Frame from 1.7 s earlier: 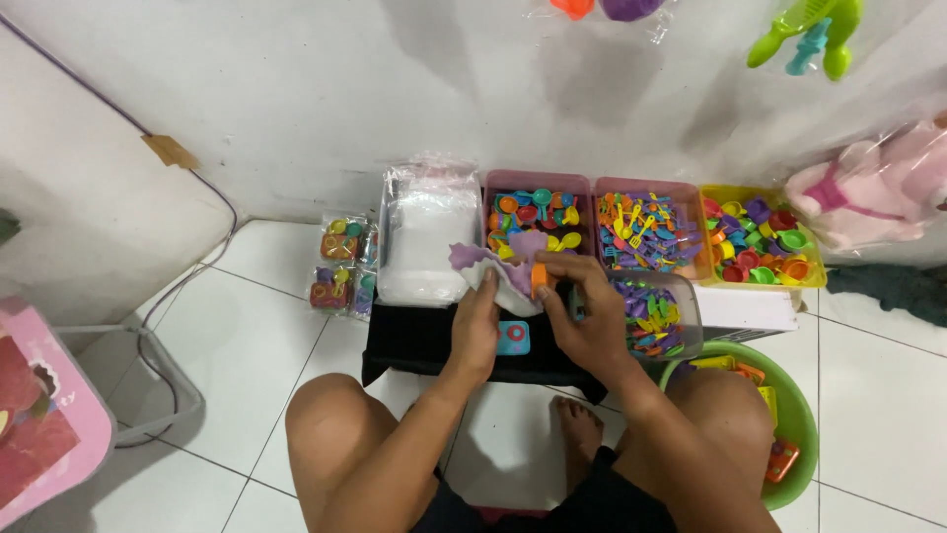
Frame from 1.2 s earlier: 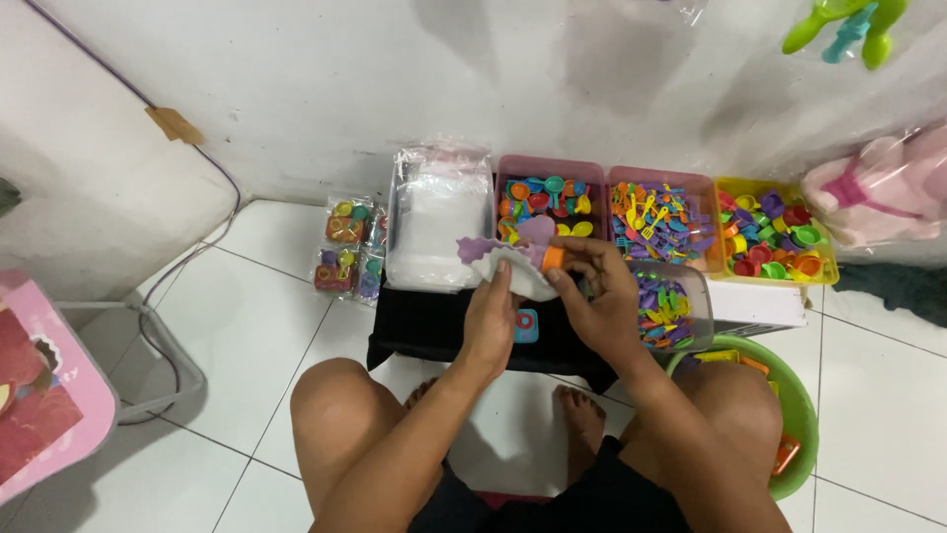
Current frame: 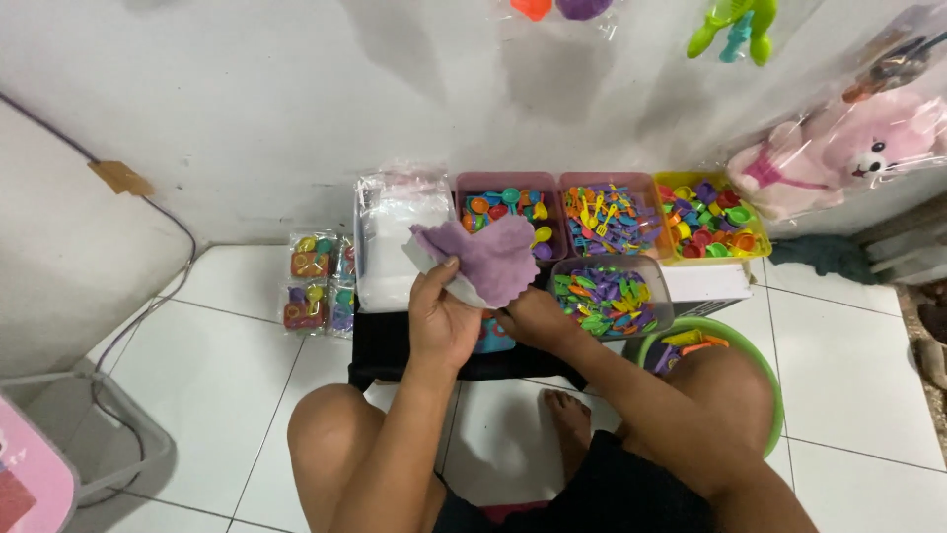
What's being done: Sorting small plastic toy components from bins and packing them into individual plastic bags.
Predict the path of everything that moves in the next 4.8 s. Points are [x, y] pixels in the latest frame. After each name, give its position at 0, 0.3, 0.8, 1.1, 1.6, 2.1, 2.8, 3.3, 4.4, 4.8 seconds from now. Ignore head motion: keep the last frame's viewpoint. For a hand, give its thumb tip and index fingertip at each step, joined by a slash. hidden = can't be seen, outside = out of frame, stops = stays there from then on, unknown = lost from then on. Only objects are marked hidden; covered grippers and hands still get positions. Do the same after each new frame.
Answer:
purple and white cloth: [485, 259] [499, 284] [515, 285] [505, 288] [485, 269] [499, 263] [501, 274] [501, 263] [528, 291] [529, 297]
purple toy utensil set: hidden hidden hidden hidden hidden [589, 176] [504, 262] [527, 245] [555, 278] [554, 278]
left hand: [455, 263]/[450, 232] [488, 274]/[479, 240] [494, 274]/[494, 238] [473, 258]/[486, 240] [473, 271]/[469, 259] [481, 265]/[489, 244] [501, 256]/[502, 246] [472, 246]/[491, 236] [530, 274]/[523, 260] [506, 289]/[515, 270]
right hand: [488, 311]/[510, 313] [607, 204]/[611, 199] [613, 240]/[609, 238] [612, 242]/[611, 240] [641, 209]/[642, 213] [598, 186]/[603, 176] [520, 247]/[523, 237] [542, 221]/[539, 230] [540, 248]/[541, 260] [534, 256]/[537, 267]

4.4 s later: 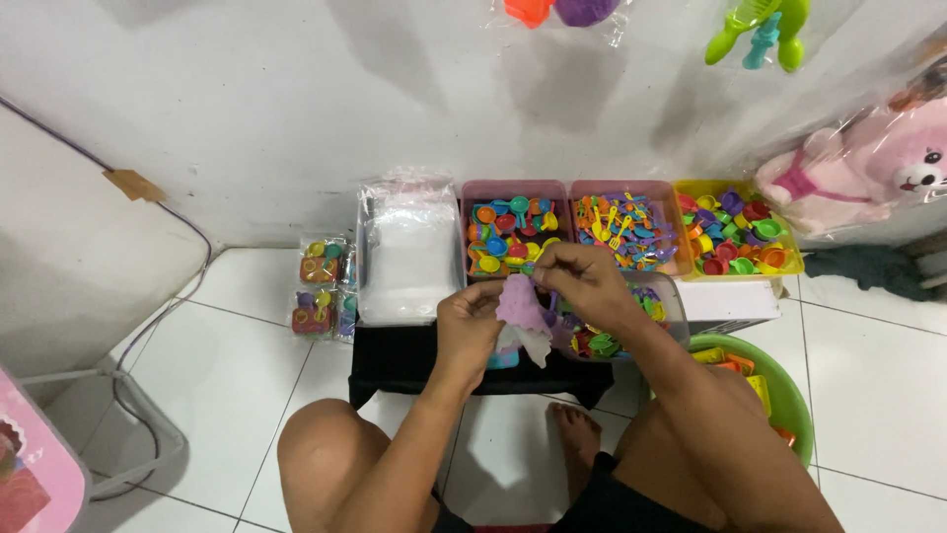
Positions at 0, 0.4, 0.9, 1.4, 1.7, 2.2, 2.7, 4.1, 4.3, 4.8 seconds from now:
purple and white cloth: [522, 315] [525, 320] [525, 314] [511, 304] [493, 298] [515, 320] [508, 311] [503, 299] [494, 304] [503, 292]
purple toy utensil set: [550, 303] [549, 303] [547, 293] [540, 286] [536, 276] [521, 282] [519, 275] [523, 266] [527, 263] [529, 253]
left hand: [525, 298]/[518, 282] [501, 311]/[511, 291] [515, 306]/[513, 275] [491, 310]/[494, 277] [494, 287]/[493, 264] [516, 291]/[520, 278] [523, 287]/[509, 274] [460, 271]/[487, 260] [489, 289]/[500, 266] [486, 272]/[497, 290]
right hand: [535, 271]/[535, 284] [528, 279]/[531, 291] [540, 258]/[539, 276] [535, 262]/[532, 254] [545, 248]/[542, 245] [520, 270]/[521, 239] [530, 273]/[529, 262] [542, 277]/[541, 252] [546, 280]/[546, 261] [536, 299]/[538, 266]

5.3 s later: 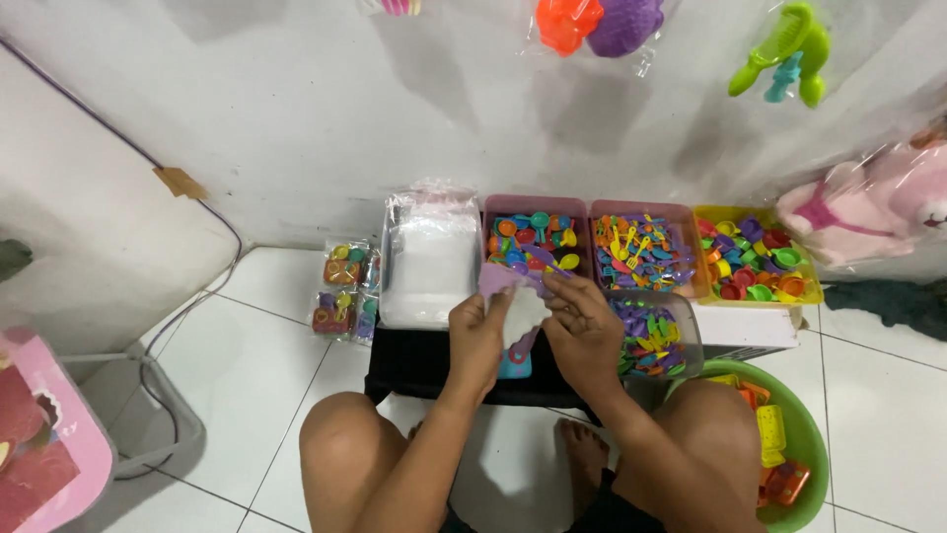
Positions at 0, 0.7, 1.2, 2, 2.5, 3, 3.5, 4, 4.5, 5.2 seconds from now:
purple and white cloth: [516, 303] [518, 318] [525, 333] [519, 315] [533, 319] [523, 317] [523, 315] [516, 332] [508, 326] [413, 295]
purple toy utensil set: [543, 269] [560, 313] [560, 319] [580, 313] [572, 310] [560, 307] [564, 307] [565, 303] [555, 294] [514, 319]
left hand: [507, 291]/[517, 301] [505, 307]/[511, 329] [539, 308]/[532, 315] [460, 289]/[493, 276] [513, 318]/[523, 294] [529, 310]/[521, 296] [486, 306]/[509, 288] [521, 323]/[528, 297] [525, 324]/[523, 311] [372, 316]/[376, 278]
right hand: [546, 311]/[546, 276] [534, 332]/[546, 310] [546, 317]/[553, 301] [598, 281]/[597, 287] [588, 286]/[586, 286] [557, 310]/[567, 296] [570, 310]/[582, 295] [574, 312]/[584, 297] [554, 324]/[566, 289] [523, 344]/[527, 318]

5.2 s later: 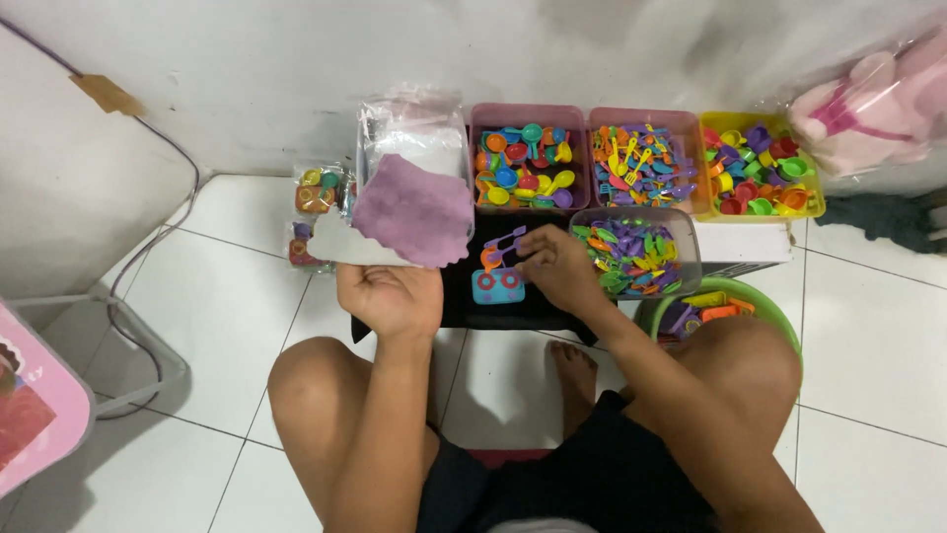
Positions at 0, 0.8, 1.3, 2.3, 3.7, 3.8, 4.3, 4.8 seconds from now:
purple and white cloth: [400, 216] [431, 105] [423, 134] [505, 160] [499, 160] [495, 162] [507, 170] [533, 182]
purple toy utensil set: [507, 243] [526, 256] stops
yellow toy pan: hidden hidden [531, 175] [542, 147] [516, 187] [513, 186] [547, 161] [547, 166]
left hand: [355, 241]/[356, 197] [385, 113]/[392, 86] [387, 127]/[400, 106] [539, 165]/[528, 148] [521, 157]/[505, 137] [500, 142]/[485, 145] [438, 132]/[506, 121] [537, 177]/[525, 165]
right hand: [518, 269]/[522, 241] [540, 185]/[535, 176] [538, 184]/[537, 174] [557, 161]/[553, 171] [546, 159]/[552, 146] [543, 165]/[549, 150] [570, 155]/[576, 144] [553, 161]/[556, 146]

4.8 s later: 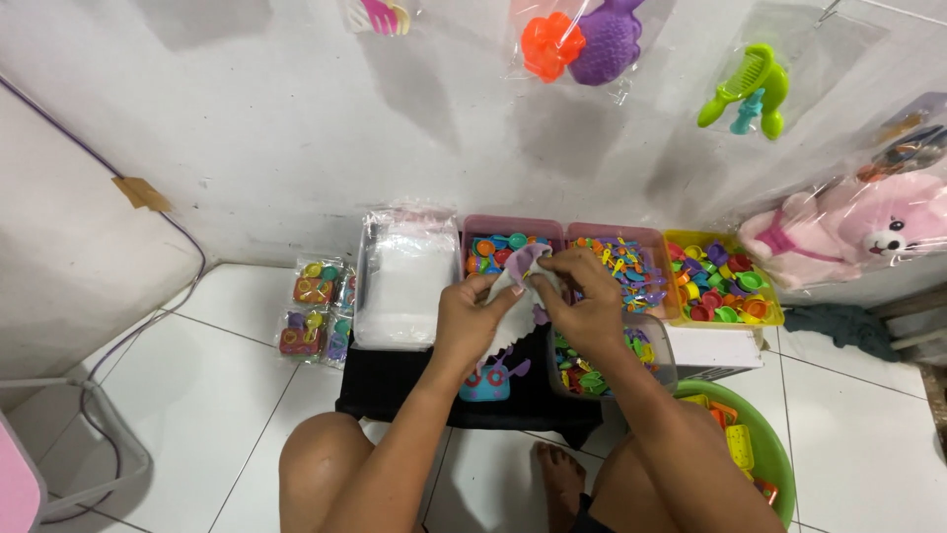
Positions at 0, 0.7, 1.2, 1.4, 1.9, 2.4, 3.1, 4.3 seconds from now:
purple and white cloth: [518, 290] [522, 298] [522, 291] [523, 302] [525, 293] [523, 309] [515, 301] [512, 305]
left hand: [522, 286]/[511, 274] [522, 284]/[523, 279] [508, 278]/[513, 275] [515, 301]/[519, 294] [512, 285]/[516, 286] [514, 305]/[523, 302] [505, 276]/[509, 276] [523, 281]/[511, 272]
right hand: [535, 273]/[538, 262] [536, 286]/[543, 270] [541, 275]/[539, 264] [542, 276]/[539, 272] [543, 267]/[544, 271] [538, 281]/[526, 281] [531, 272]/[536, 256] [524, 298]/[529, 273]

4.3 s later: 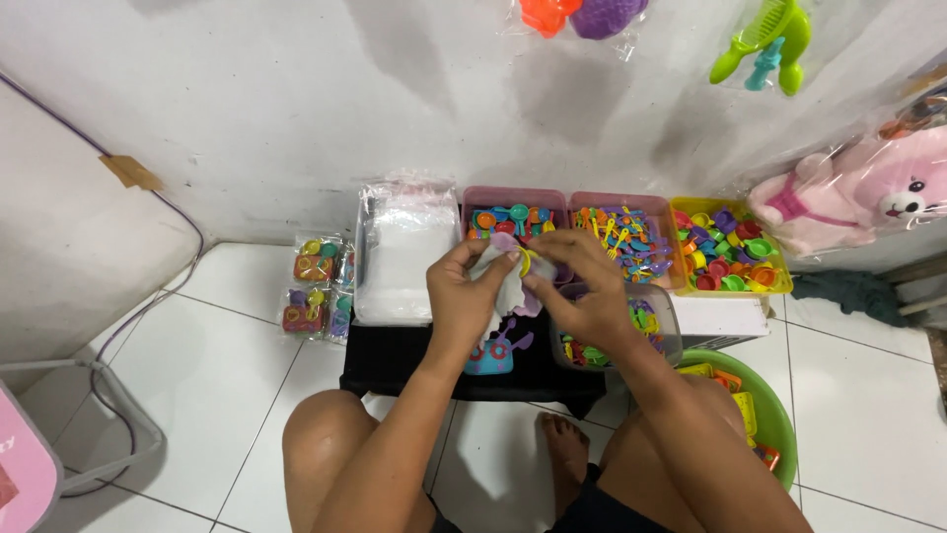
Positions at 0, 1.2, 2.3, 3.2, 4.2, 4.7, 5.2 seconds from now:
purple and white cloth: [512, 280] [523, 318] [501, 259] [522, 234] [417, 241] [434, 259] [496, 321]
yellow toy pan: [524, 259] [538, 250] [511, 256] [536, 260] [494, 339] [494, 339] hidden
left hand: [522, 255]/[510, 246] [530, 273]/[534, 286] [497, 257]/[492, 233] [512, 269]/[519, 245] [346, 235]/[395, 208] [341, 255]/[404, 221] [424, 283]/[500, 274]
right hand: [524, 273]/[529, 246] [540, 267]/[544, 234] [526, 275]/[525, 260] [545, 260]/[542, 256] [581, 290]/[577, 292] [569, 312]/[576, 313] [528, 312]/[526, 309]

